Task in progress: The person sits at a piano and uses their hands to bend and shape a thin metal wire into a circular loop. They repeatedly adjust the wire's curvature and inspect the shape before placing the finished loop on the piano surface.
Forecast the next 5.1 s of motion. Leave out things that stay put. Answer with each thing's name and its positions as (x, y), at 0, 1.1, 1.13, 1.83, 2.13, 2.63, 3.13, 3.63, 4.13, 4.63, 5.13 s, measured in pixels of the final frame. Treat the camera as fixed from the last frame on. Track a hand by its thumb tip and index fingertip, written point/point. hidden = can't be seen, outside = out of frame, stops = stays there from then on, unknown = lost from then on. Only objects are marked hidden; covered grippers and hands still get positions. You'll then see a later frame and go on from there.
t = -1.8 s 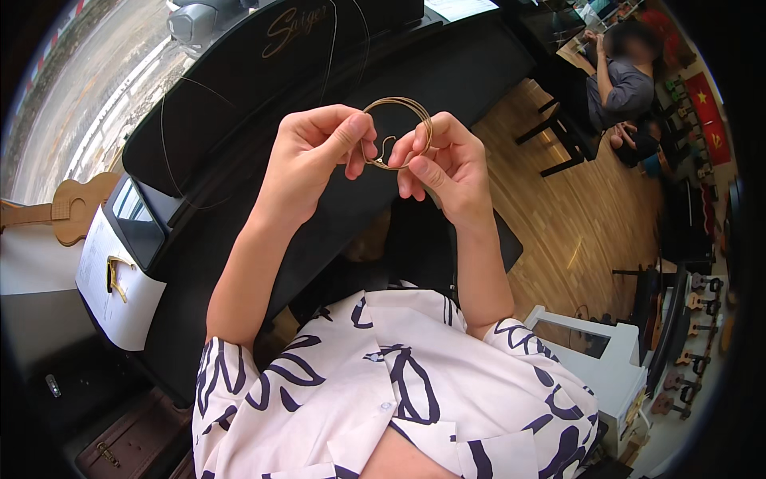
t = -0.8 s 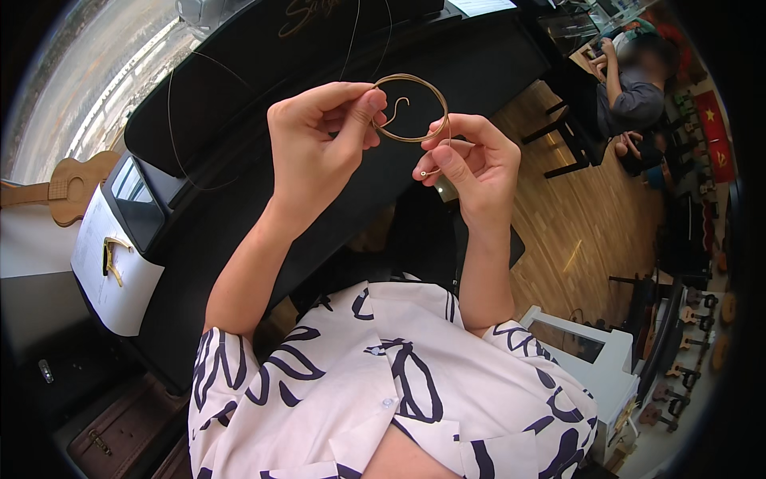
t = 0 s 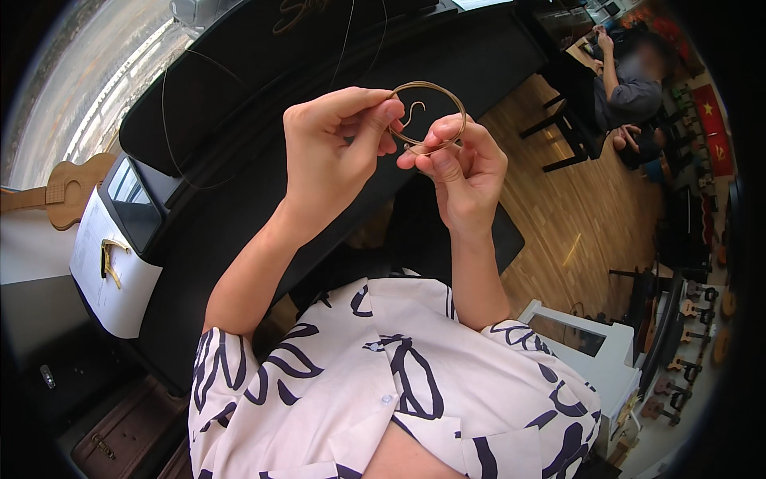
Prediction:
left hand: (394, 107)/(401, 105) (394, 111)/(403, 109) (394, 111)/(403, 110) (397, 115)/(404, 111) (400, 115)/(406, 113) (407, 121)/(403, 111) (405, 113)/(403, 109) (406, 116)/(411, 104) (414, 129)/(410, 115) (413, 148)/(417, 148) (413, 146)/(415, 149)
right hand: (434, 146)/(434, 126) (422, 139)/(429, 136) (422, 139)/(429, 136) (433, 130)/(427, 129) (435, 127)/(428, 130) (437, 127)/(435, 130) (430, 125)/(428, 131) (428, 127)/(426, 132) (432, 123)/(434, 114) (432, 126)/(437, 117) (429, 129)/(429, 121)

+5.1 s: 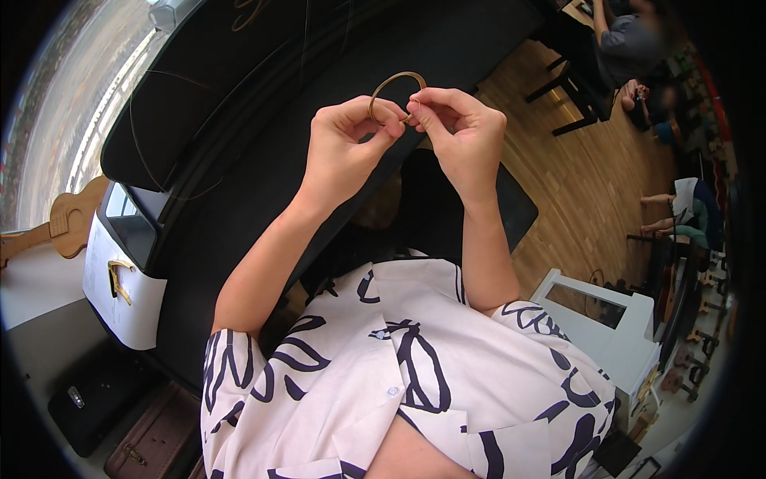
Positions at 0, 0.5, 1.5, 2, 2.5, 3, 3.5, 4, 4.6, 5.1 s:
coiled bronze wire loop: (399, 98) (375, 120) (382, 129) (384, 138) (375, 132) (268, 245) (261, 207) (253, 175) (261, 173) (267, 168)
left hand: (399, 126)/(401, 128) (375, 89)/(376, 119) (377, 96)/(363, 134) (384, 106)/(371, 138) (385, 102)/(384, 113) (257, 233)/(255, 229) (249, 225)/(245, 223) (259, 213)/(258, 203) (260, 211)/(263, 200) (166, 233)/(153, 228)
right hand: (414, 104)/(414, 95) (396, 124)/(397, 119) (410, 118)/(405, 125) (413, 124)/(399, 129) (395, 124)/(386, 122) (316, 183)/(305, 172) (293, 201)/(272, 186) (286, 176)/(268, 162) (281, 167)/(276, 163) (287, 166)/(284, 163)

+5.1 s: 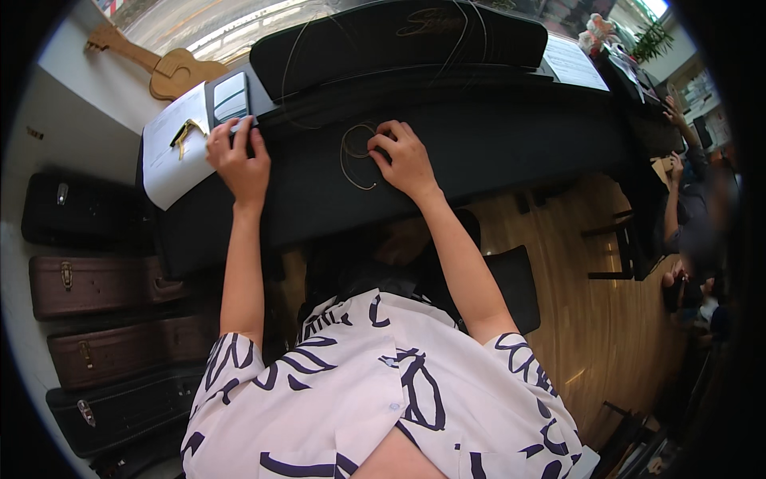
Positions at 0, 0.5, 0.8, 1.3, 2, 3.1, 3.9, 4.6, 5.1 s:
coiled bronze wire loop: (360, 144) (363, 146) (364, 146) (368, 152) (362, 159) (360, 171) (356, 171) (355, 167) (353, 161)
left hand: (257, 130)/(251, 118) (244, 116)/(225, 103) (332, 157)/(343, 149) (358, 162)/(356, 156) (343, 158)/(363, 148) (356, 162)/(367, 143) (355, 155)/(357, 167) (347, 148)/(359, 145) (344, 149)/(359, 151)

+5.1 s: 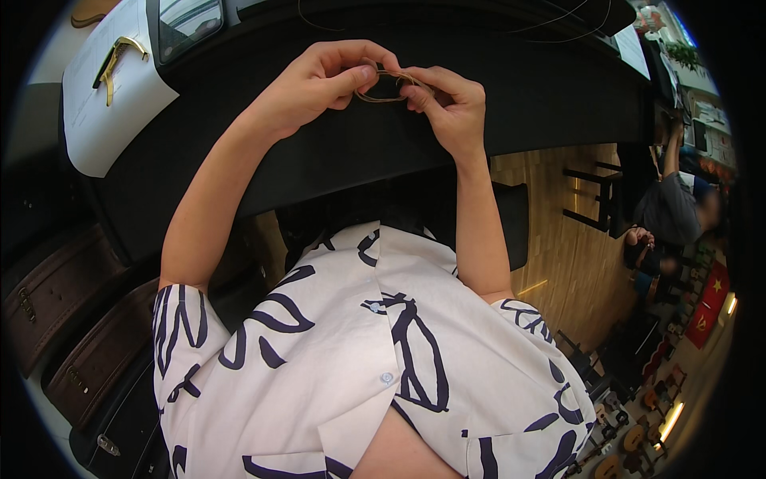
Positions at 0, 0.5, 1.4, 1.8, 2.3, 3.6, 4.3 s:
coiled bronze wire loop: (385, 85) (393, 82) (392, 87) (398, 82) (395, 79) (393, 70) (403, 69)
left hand: (383, 71)/(397, 73) (385, 88)/(376, 92) (383, 78)/(388, 69) (390, 81)/(395, 73) (392, 84)/(373, 90) (395, 91)/(388, 84) (403, 90)/(399, 84)
right hand: (404, 88)/(400, 71) (406, 85)/(407, 75) (403, 91)/(404, 80) (408, 82)/(410, 69) (412, 88)/(408, 74) (423, 70)/(423, 67) (435, 69)/(430, 59)

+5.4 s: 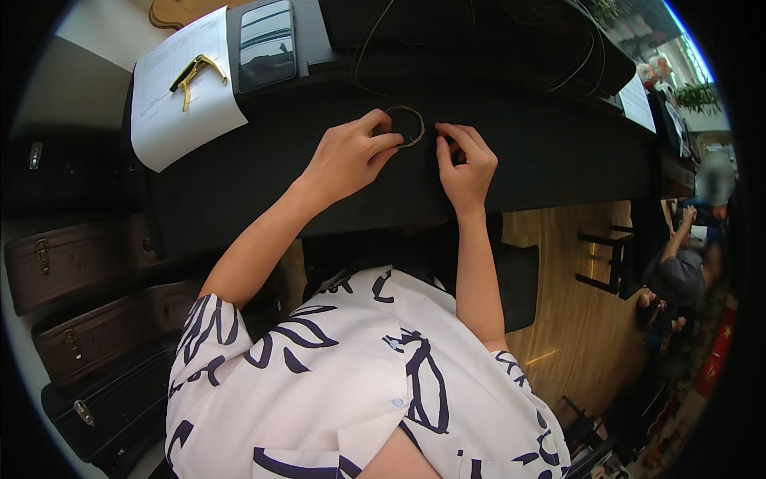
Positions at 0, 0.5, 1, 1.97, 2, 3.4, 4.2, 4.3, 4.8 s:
coiled bronze wire loop: (402, 127) (365, 118) (374, 137) (376, 136) (375, 136) (387, 139) (524, 153) (518, 158) (536, 177)
left hand: (393, 150)/(398, 139) (341, 127)/(341, 116) (347, 144)/(360, 136) (360, 153)/(361, 149) (360, 153)/(362, 149) (348, 144)/(352, 133) (508, 169)/(515, 162) (502, 176)/(511, 169) (532, 199)/(534, 191)
right hand: (443, 139)/(441, 126) (438, 138)/(435, 128) (394, 156)/(389, 147) (389, 157)/(386, 145) (389, 156)/(386, 144) (401, 156)/(402, 153) (526, 169)/(529, 164) (520, 175)/(524, 169) (536, 196)/(537, 192)

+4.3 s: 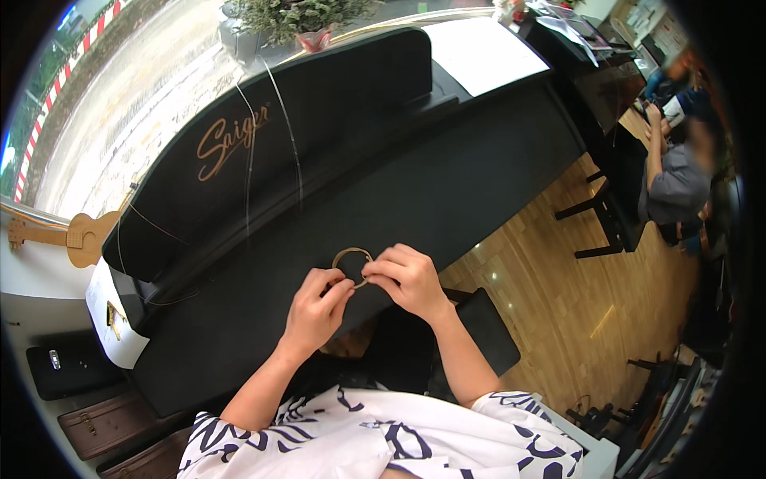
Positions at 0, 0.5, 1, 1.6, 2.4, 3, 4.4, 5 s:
coiled bronze wire loop: (352, 268) (367, 288) (455, 214) (490, 115) (443, 82) (443, 82) hidden hidden
black padded piano bench: (479, 335) (479, 335) (479, 335) (479, 335) (479, 335) (479, 335) (428, 375) (476, 340)
left hand: (350, 292)/(351, 283) (375, 312)/(371, 304) (448, 240)/(451, 220) (479, 121)/(475, 123) (441, 346)/(440, 341) (563, 372)/(567, 369) (571, 394)/(544, 419) (567, 392)/(540, 417)
right hand: (371, 278)/(371, 270) (398, 291)/(397, 286) (472, 233)/(468, 225) (502, 131)/(495, 124) (520, 130)/(513, 134) (555, 241)/(554, 249) (481, 303)/(468, 317) (526, 268)/(515, 281)

